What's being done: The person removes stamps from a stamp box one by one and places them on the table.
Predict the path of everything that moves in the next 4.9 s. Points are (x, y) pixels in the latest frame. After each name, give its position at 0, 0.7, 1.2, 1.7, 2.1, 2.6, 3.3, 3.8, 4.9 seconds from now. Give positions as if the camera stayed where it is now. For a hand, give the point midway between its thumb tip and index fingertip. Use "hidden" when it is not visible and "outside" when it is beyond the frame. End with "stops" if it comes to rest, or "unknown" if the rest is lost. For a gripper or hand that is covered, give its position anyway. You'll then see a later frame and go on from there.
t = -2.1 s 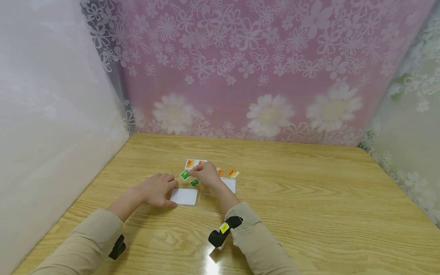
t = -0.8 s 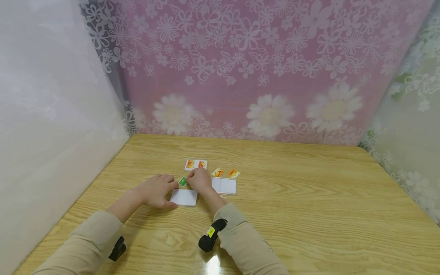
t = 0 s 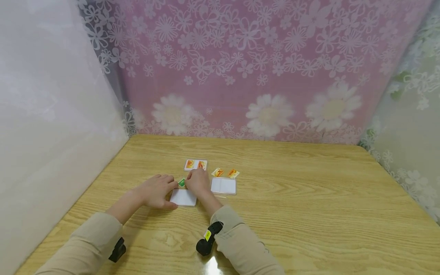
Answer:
left hand: (183, 198) (183, 197) (190, 190) (201, 193) (205, 196) (210, 200) (212, 205) (213, 205) (211, 201)
right hand: (192, 182) (194, 172) (196, 170) (205, 173) (214, 183) (223, 198) (230, 210) (230, 210) (227, 204)

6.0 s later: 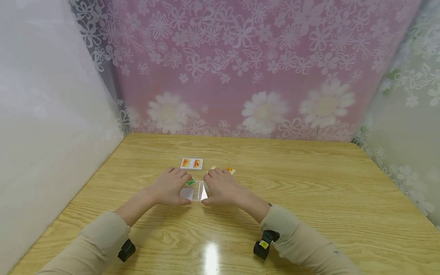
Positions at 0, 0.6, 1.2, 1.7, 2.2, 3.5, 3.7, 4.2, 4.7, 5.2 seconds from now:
clear plastic stamp box lid: (197, 191) (189, 192) (183, 193) stops
left hand: (196, 191) (188, 191) (184, 191) (181, 191) (180, 192) (180, 195) (181, 195) (181, 196) (181, 188) (182, 170)
right hand: (210, 193) (202, 192) (197, 193) (194, 192) (192, 193) (193, 195) (194, 195) (192, 195) (193, 189) (201, 169)

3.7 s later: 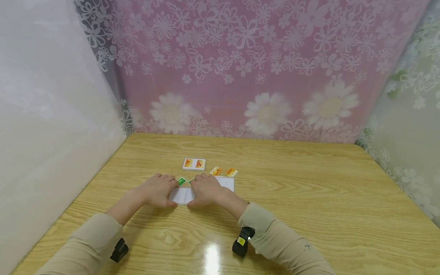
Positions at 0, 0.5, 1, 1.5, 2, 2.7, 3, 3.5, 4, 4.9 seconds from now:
left hand: (183, 195) (183, 196) (184, 188) (185, 171) (188, 160) (192, 159) (193, 161) (194, 164) stops
right hand: (196, 195) (195, 196) (196, 189) (203, 170) (209, 162) (210, 158) (206, 161) (205, 165) stops

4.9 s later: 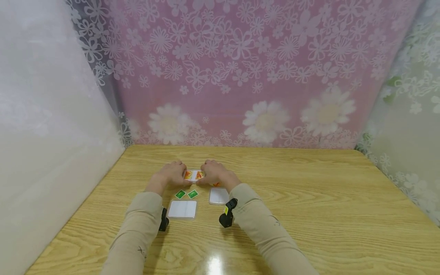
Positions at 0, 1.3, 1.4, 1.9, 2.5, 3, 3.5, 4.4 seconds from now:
clear plastic stamp box lid: (194, 175) (194, 175) (195, 175) (203, 169) (223, 166) (235, 166) (239, 170) (238, 170)
right hand: (203, 176) (205, 176) (205, 175) (216, 169) (233, 166) (246, 167) (250, 171) (250, 172)

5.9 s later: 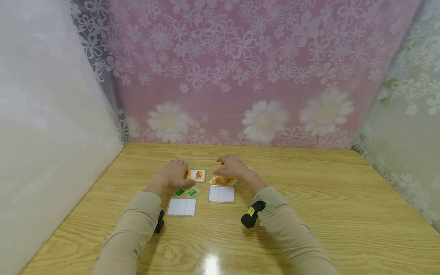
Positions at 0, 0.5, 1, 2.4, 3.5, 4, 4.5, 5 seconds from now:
orange and red postage stamp: (199, 176) (199, 176) (200, 175) (201, 174) (203, 171) (211, 165) stops
right hand: (220, 166) (209, 167) (206, 168) (207, 173) (213, 168) (220, 162) (221, 165) (220, 166)

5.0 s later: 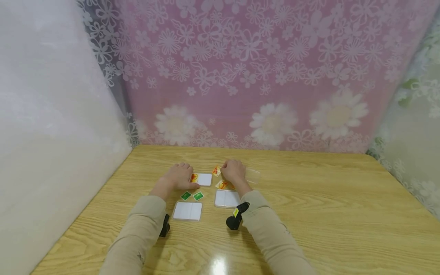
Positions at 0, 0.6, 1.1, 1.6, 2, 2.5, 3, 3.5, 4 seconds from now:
right hand: (227, 170) (227, 171) (228, 168) (213, 168) (203, 170) (201, 176) stops

